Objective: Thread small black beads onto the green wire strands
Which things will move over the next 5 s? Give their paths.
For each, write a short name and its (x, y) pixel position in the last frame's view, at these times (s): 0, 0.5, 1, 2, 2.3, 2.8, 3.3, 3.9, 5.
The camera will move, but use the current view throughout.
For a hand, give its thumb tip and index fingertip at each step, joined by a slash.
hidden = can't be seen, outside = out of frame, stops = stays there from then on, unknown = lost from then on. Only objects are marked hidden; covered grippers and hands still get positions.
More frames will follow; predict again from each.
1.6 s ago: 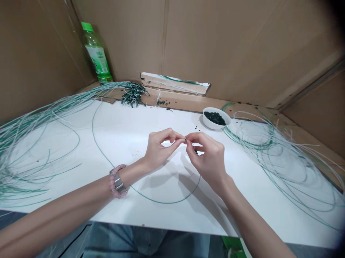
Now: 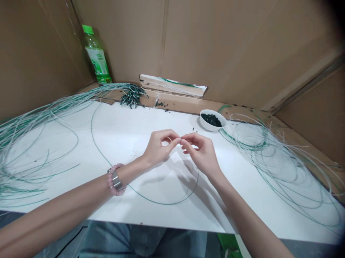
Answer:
green wire strand: (138, 194) (139, 193) (138, 188) (138, 189) (137, 190) (145, 165) (152, 168) (150, 168) (135, 189)
small black bead: hidden hidden hidden hidden hidden hidden hidden (197, 136) (179, 140)
left hand: (181, 140)/(181, 144) (177, 136)/(176, 140) (170, 130)/(169, 133) (173, 133)/(172, 137) (182, 133)/(179, 137) (196, 130)/(194, 131) (194, 134)/(197, 135) (197, 136)/(198, 138) (180, 140)/(180, 140)
right hand: (181, 141)/(181, 142) (184, 141)/(182, 143) (182, 143)/(181, 147) (182, 143)/(180, 149) (183, 133)/(181, 137) (225, 122)/(222, 125) (227, 125)/(223, 127) (221, 126)/(218, 129) (182, 139)/(184, 143)

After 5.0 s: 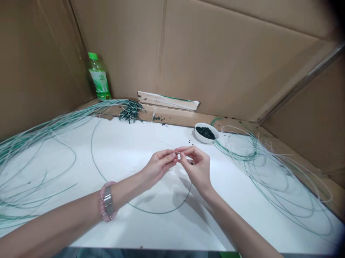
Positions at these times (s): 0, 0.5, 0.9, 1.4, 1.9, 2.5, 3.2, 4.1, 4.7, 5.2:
green wire strand: (135, 208) (135, 207) (135, 207) (136, 207) (136, 207) (136, 204) (136, 205) (135, 201) (147, 188) (140, 199)
left hand: (178, 155)/(178, 154) (178, 155)/(179, 155) (179, 156)/(179, 156) (177, 153)/(176, 155) (177, 155)/(176, 157) (176, 156)/(177, 158) (175, 155)/(176, 156) (177, 146)/(177, 148) (191, 143)/(191, 145) (182, 152)/(179, 150)
right hand: (179, 154)/(181, 158) (179, 157)/(181, 160) (179, 157)/(179, 160) (179, 154)/(177, 156) (179, 156)/(178, 158) (179, 158)/(177, 158) (177, 157)/(176, 157) (186, 150)/(185, 153) (214, 137)/(211, 139) (189, 151)/(188, 153)

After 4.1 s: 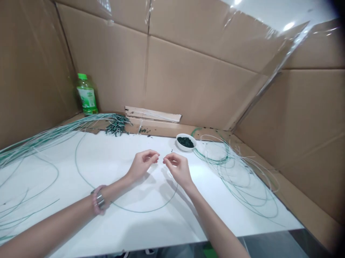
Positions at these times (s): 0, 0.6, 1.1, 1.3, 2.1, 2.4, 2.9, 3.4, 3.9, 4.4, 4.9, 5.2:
green wire strand: (120, 208) (131, 195) (124, 205) (121, 210) (121, 208) (121, 209) (121, 209) (120, 211) stops
small black bead: hidden hidden (162, 158) (159, 161) (160, 164) (160, 164) (160, 164) (160, 165) (160, 165) (160, 165) (159, 164) hidden
left hand: (159, 155)/(160, 157) (174, 152)/(173, 154) (163, 160)/(161, 159) (160, 162)/(159, 161) (161, 166)/(160, 165) (160, 164)/(160, 164) (161, 164)/(159, 164) (162, 165)/(160, 165) (161, 166)/(160, 166) (161, 166)/(160, 166) (159, 164)/(159, 166) (159, 164)/(158, 167)
right hand: (166, 159)/(166, 161) (188, 146)/(187, 147) (167, 159)/(167, 161) (163, 165)/(163, 167) (162, 167)/(161, 169) (162, 165)/(161, 168) (160, 164)/(160, 168) (162, 165)/(161, 167) (162, 166)/(161, 168) (162, 167)/(160, 168) (159, 166)/(159, 167) (159, 165)/(159, 167)

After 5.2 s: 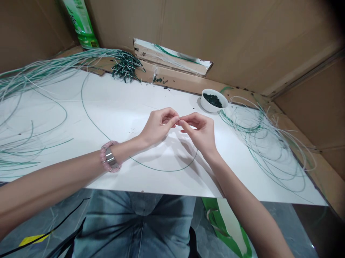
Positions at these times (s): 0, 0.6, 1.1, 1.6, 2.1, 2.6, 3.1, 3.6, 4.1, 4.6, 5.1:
green wire strand: (134, 161) (134, 158) (136, 152) (141, 150) (140, 150) (133, 161) stops
left hand: (180, 119)/(179, 123) (174, 113)/(173, 117) (189, 106)/(189, 109) (191, 107)/(191, 107) (192, 108)/(190, 109) (183, 120)/(181, 117) (183, 121)/(180, 117) stops
right hand: (180, 121)/(180, 123) (190, 116)/(185, 120) (219, 101)/(215, 104) (238, 97)/(229, 99) (222, 101)/(217, 104) (187, 120)/(189, 123) (186, 122)/(189, 125) stops

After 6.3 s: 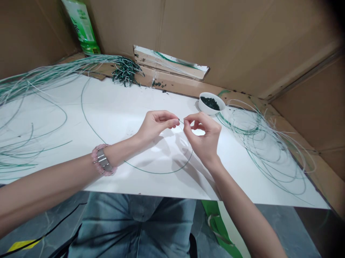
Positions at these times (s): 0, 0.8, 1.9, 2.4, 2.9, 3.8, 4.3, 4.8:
green wire strand: (129, 165) (129, 165) (128, 165) (129, 163) (131, 161) (145, 152) (138, 164) (137, 165)
small black bead: hidden hidden hidden hidden hidden (191, 108) (177, 119) (179, 120)
left hand: (181, 122)/(178, 122) (180, 123)/(178, 124) (176, 120)/(174, 122) (178, 121)/(176, 125) (182, 115)/(179, 118) (194, 108)/(191, 111) (175, 118)/(176, 119) (177, 118)/(177, 119)
right hand: (188, 122)/(185, 126) (187, 125)/(184, 128) (180, 125)/(179, 126) (181, 122)/(179, 125) (189, 115)/(188, 120) (213, 105)/(206, 109) (182, 122)/(181, 125) (181, 123)/(182, 128)

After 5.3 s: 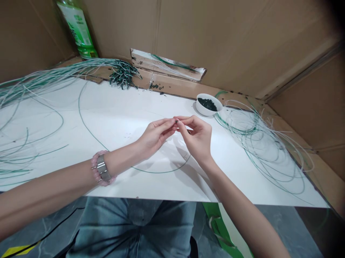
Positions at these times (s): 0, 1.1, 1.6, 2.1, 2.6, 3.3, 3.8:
right hand: (178, 123)/(179, 127) (183, 123)/(181, 126) (179, 124)/(178, 127) (180, 122)/(184, 120) (179, 123)/(184, 119) (180, 125)/(186, 115) (179, 126)/(186, 116)

